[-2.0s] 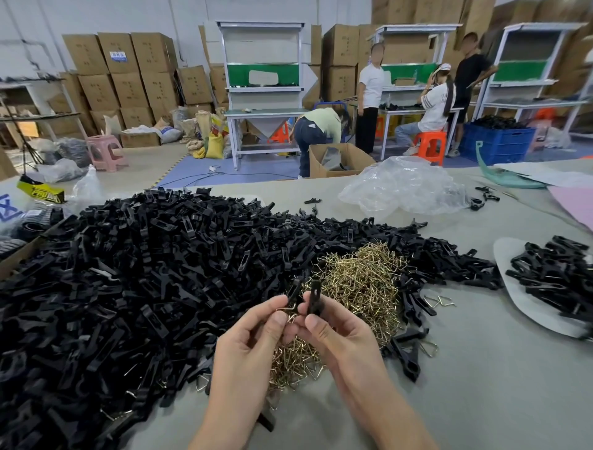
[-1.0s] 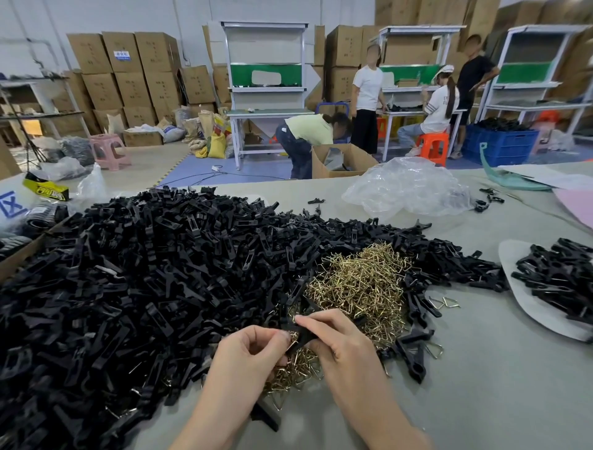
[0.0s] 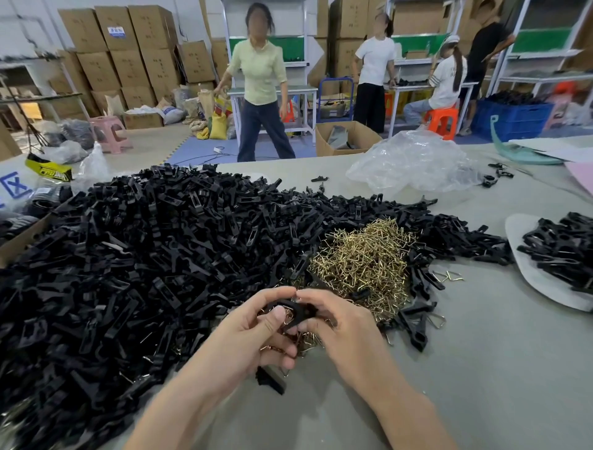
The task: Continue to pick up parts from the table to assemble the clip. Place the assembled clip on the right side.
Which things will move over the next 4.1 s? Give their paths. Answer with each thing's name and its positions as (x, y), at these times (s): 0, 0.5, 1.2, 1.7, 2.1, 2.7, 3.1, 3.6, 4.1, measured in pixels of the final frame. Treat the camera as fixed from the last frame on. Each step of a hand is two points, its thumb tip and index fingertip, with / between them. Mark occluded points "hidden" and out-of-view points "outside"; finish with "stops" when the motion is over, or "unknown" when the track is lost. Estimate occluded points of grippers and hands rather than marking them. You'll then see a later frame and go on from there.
black plastic clip: (296, 312) (291, 314) (289, 317) (288, 320) (292, 312) (313, 299) (405, 302) (536, 250) hidden
left hand: (288, 311)/(300, 296) (287, 314)/(308, 308) (286, 316)/(303, 309) (284, 316)/(299, 311) (287, 309)/(299, 302) (310, 310)/(310, 293) (402, 319)/(389, 298) (553, 226)/(532, 232) (315, 353)/(290, 301)
right hand: (305, 320)/(292, 293) (303, 322)/(309, 322) (304, 324)/(307, 326) (304, 323)/(305, 328) (299, 321)/(297, 303) (315, 309)/(312, 269) (404, 310)/(398, 263) (567, 283)/(567, 254) (334, 289)/(323, 264)

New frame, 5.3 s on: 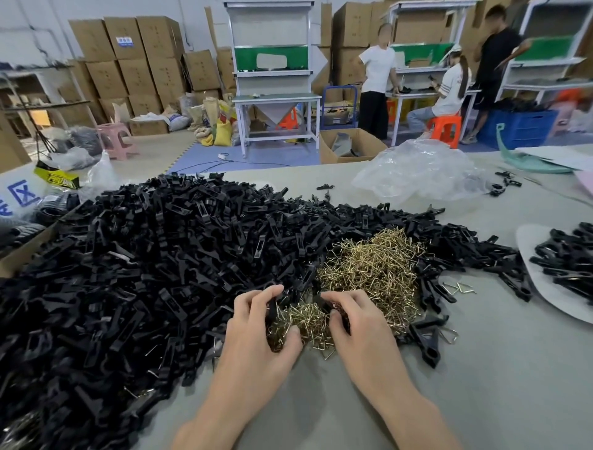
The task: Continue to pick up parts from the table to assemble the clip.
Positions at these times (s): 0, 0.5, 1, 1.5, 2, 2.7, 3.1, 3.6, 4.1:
black plastic clip half: (329, 307) (326, 305) (346, 283) (353, 283) (342, 291) (331, 294) (319, 304) stops
black plastic clip half: hidden hidden hidden (266, 243) (268, 303) (300, 301) (298, 310) (300, 304) (307, 302)
left hand: (299, 333)/(285, 287) (268, 307)/(270, 280) (273, 269)/(252, 249) (260, 248)/(259, 236) (278, 303)/(286, 272) (298, 308)/(309, 296) (294, 303)/(306, 308) (304, 316)/(315, 291) (310, 316)/(315, 294)
right hand: (332, 311)/(320, 292) (330, 308)/(322, 283) (350, 293)/(345, 272) (349, 289)/(342, 274) (337, 302)/(332, 279) (327, 308)/(321, 279) (314, 318)/(309, 289) stops

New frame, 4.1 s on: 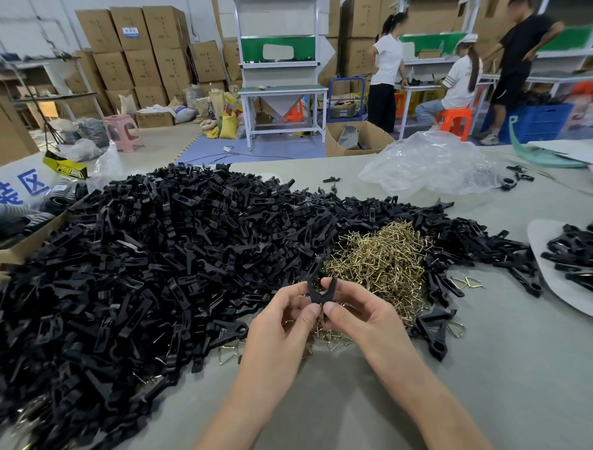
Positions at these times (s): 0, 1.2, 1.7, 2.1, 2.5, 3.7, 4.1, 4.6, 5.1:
black plastic clip half: (328, 293) (340, 294) (378, 270) (375, 271) (344, 280) (341, 283) (316, 308) (326, 305) (320, 312)
black plastic clip half: (314, 293) (329, 291) (375, 265) (378, 265) (344, 275) (342, 277) (311, 301) (324, 299) (317, 305)
brass wire spring: hidden hidden hidden hidden (317, 303) (314, 295) (291, 283) (314, 304) (310, 310)
left hand: (317, 307)/(322, 285) (329, 319)/(337, 292) (323, 313)/(324, 296) (320, 317)/(310, 306) (315, 304)/(312, 307) (309, 299)/(312, 303) (284, 282)/(288, 282) (306, 300)/(310, 311) (303, 303)/(303, 313)
right hand: (325, 308)/(319, 283) (330, 297)/(323, 275) (364, 280)/(353, 271) (361, 286)/(356, 272) (334, 297)/(323, 282) (329, 305)/(322, 286) (306, 324)/(305, 304) (333, 314)/(322, 280) (319, 322)/(319, 299)

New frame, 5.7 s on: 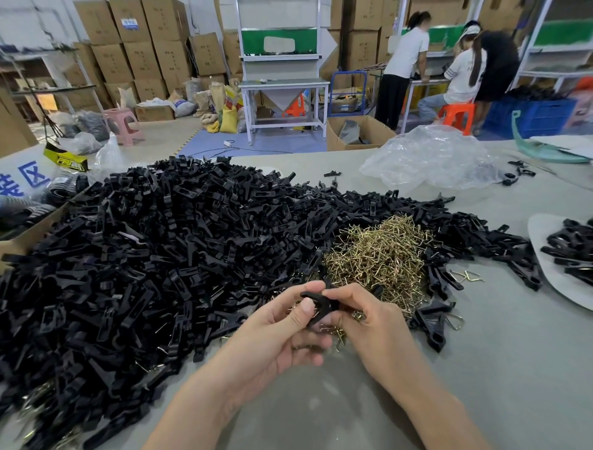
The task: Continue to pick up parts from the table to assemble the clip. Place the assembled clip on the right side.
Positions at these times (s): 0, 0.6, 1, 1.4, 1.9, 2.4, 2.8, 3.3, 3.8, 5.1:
black plastic clip half: (322, 310) (317, 313) (316, 316) (314, 312) (320, 304) (332, 296) (411, 260) hidden hidden hidden
black plastic clip half: (319, 300) (312, 304) (312, 308) (310, 305) (316, 297) (328, 292) (407, 257) hidden hidden hidden
left hand: (315, 304)/(330, 287) (306, 306)/(329, 298) (308, 311)/(322, 300) (306, 309)/(319, 296) (309, 304)/(326, 288) (328, 302)/(325, 291) (418, 273)/(409, 256) (509, 246)/(498, 220) (258, 300)/(253, 281) (253, 278)/(255, 253)
right hand: (331, 314)/(323, 298) (318, 315)/(325, 302) (323, 323)/(323, 304) (319, 318)/(320, 295) (322, 310)/(313, 293) (331, 301)/(326, 290) (428, 249)/(405, 245) (545, 255)/(526, 242) (315, 290)/(309, 261) (331, 282)/(317, 265)

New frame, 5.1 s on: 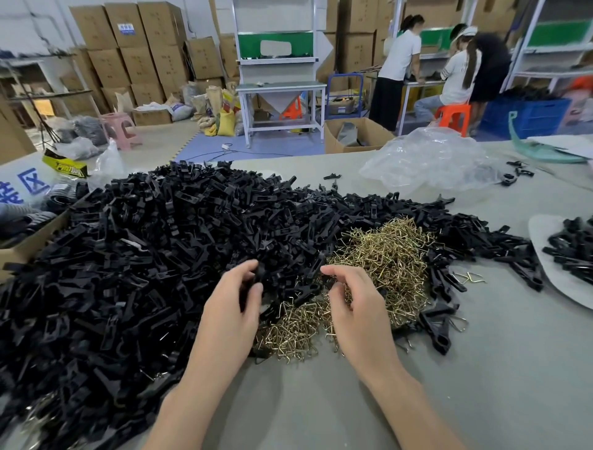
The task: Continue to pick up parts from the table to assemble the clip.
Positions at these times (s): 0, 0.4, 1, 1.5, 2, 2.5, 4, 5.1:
black plastic clip half: (251, 281) (261, 285) (243, 276) (269, 276) (292, 282) (298, 283) (340, 267) (306, 293)
black plastic clip half: hidden (306, 284) (306, 286) (315, 274) (312, 288) (311, 288) (343, 273) (316, 301)
left hand: (257, 284)/(258, 259) (259, 277)/(263, 253) (239, 274)/(245, 251) (266, 282)/(272, 262) (286, 286)/(294, 263) (288, 283)/(295, 276) (298, 304)/(298, 285) (289, 292)/(295, 291)
right hand: (335, 286)/(320, 270) (306, 289)/(302, 260) (306, 293)/(299, 278) (328, 276)/(318, 262) (302, 295)/(301, 283) (310, 287)/(300, 272) (346, 270)/(337, 262) (315, 290)/(305, 277)

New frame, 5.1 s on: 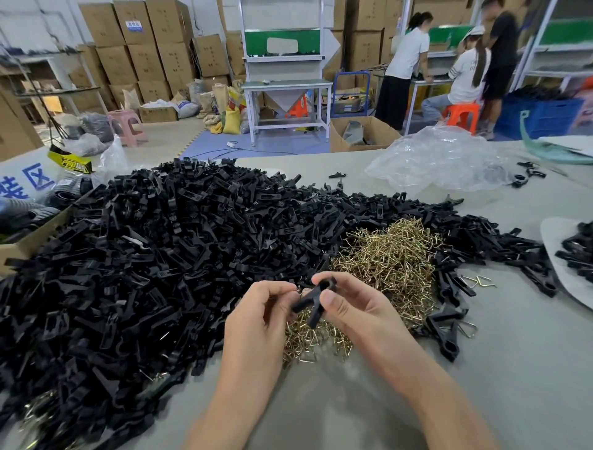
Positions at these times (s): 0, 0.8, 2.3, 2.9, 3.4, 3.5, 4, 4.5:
black plastic clip half: (310, 295) (305, 304) (299, 315) (320, 275) (318, 278) (317, 278) (316, 283) (320, 283)
black plastic clip half: (320, 303) (316, 311) (300, 325) (326, 286) (326, 289) (326, 289) (324, 294) (332, 291)
brass wire spring: hidden (298, 293) (270, 280) (285, 275) (310, 299) (311, 299) (312, 296) (321, 295)
left hand: (292, 294)/(299, 293) (287, 290)/(293, 279) (260, 278)/(263, 263) (277, 280)/(285, 280) (302, 294)/(309, 304) (305, 296)/(310, 306) (312, 296)/(320, 306) (331, 303)/(334, 308)
right hand: (319, 293)/(309, 278) (313, 300)/(301, 287) (292, 324)/(289, 296) (334, 283)/(323, 262) (332, 280)/(318, 261) (333, 280)/(318, 262) (331, 281)/(317, 267) (336, 281)/(319, 268)

